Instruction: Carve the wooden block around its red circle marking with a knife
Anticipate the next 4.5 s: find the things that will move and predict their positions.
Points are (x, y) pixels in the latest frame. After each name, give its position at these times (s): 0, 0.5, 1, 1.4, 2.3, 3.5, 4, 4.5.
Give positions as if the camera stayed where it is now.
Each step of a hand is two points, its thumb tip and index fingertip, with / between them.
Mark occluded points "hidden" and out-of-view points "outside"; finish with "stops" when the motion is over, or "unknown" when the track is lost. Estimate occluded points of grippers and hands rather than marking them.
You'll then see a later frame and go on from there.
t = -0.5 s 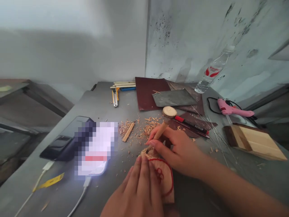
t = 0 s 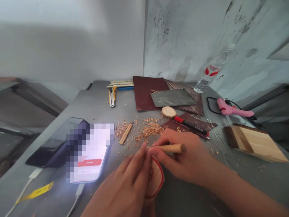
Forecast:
wooden block with red circle and flower marking: (153, 176) (141, 168) (148, 166) (148, 163) (160, 161) (147, 167) stops
carving knife with wooden handle: (169, 148) (185, 135) (195, 130) (195, 130) (188, 126) hidden (196, 146) (192, 154)
left hand: (139, 186)/(151, 158) (142, 170)/(149, 137) (151, 181)/(144, 133) (144, 181)/(154, 136) (154, 178)/(159, 149) (149, 181)/(156, 153) (154, 178)/(155, 152) (148, 178)/(157, 147)
right hand: (153, 148)/(158, 151) (166, 130)/(173, 141) (178, 124)/(181, 137) (179, 121)/(178, 137) (174, 127)/(185, 143) (174, 128)/(182, 154) (200, 117)/(205, 157) (185, 130)/(198, 165)

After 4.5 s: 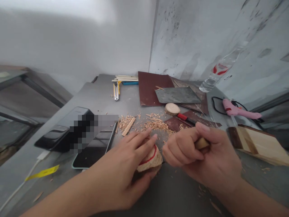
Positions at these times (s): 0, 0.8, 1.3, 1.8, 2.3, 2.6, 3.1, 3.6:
wooden block with red circle and flower marking: (150, 159) (147, 165) (145, 166) (143, 163) (144, 158) (144, 163) (147, 157) (146, 163)
carving knife with wooden handle: (199, 145) hidden hidden hidden hidden hidden (170, 132) (155, 135)
left hand: (150, 169)/(160, 141) (149, 150)/(156, 155) (149, 143)/(152, 147) (148, 140)/(153, 146) (146, 140)/(145, 153) (147, 139)/(149, 149) (147, 139)/(153, 146) (146, 139)/(150, 150)
right hand: (194, 120)/(204, 157) (149, 115)/(181, 161) (141, 117)/(165, 153) (144, 125)/(162, 155) (145, 119)/(175, 158) (144, 112)/(164, 146) (152, 102)/(174, 144) (139, 112)/(162, 146)

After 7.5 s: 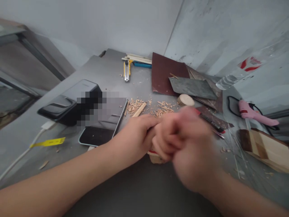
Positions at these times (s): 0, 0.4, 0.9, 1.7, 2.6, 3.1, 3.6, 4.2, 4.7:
wooden block with red circle and flower marking: (155, 153) (159, 146) (155, 143) (160, 147) (159, 147) (159, 150) stops
carving knife with wooden handle: hidden (200, 118) (211, 126) (210, 114) (215, 115) (198, 120) (209, 117) (196, 125) (209, 120)
right hand: (177, 95)/(185, 150) (208, 80)/(202, 130) (223, 83)/(211, 139) (226, 77)/(208, 125) (226, 82)/(215, 124) (217, 87)/(197, 127) (226, 85)/(206, 128) (212, 94)/(202, 133) (223, 84)/(209, 130)

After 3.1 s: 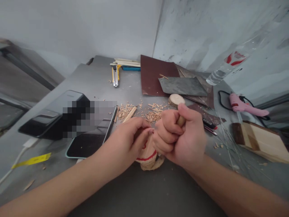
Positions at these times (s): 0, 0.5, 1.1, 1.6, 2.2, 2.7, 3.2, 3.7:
carving knife with wooden handle: (180, 122) (188, 118) (177, 128) (186, 122) (183, 125) (192, 127) (203, 129) (168, 128)
right hand: (191, 88)/(182, 129) (197, 86)/(189, 129) (187, 95)/(184, 135) (194, 85)/(190, 132) (187, 86)/(191, 135) (169, 102)/(191, 145) (164, 92)/(201, 142) (159, 100)/(173, 138)

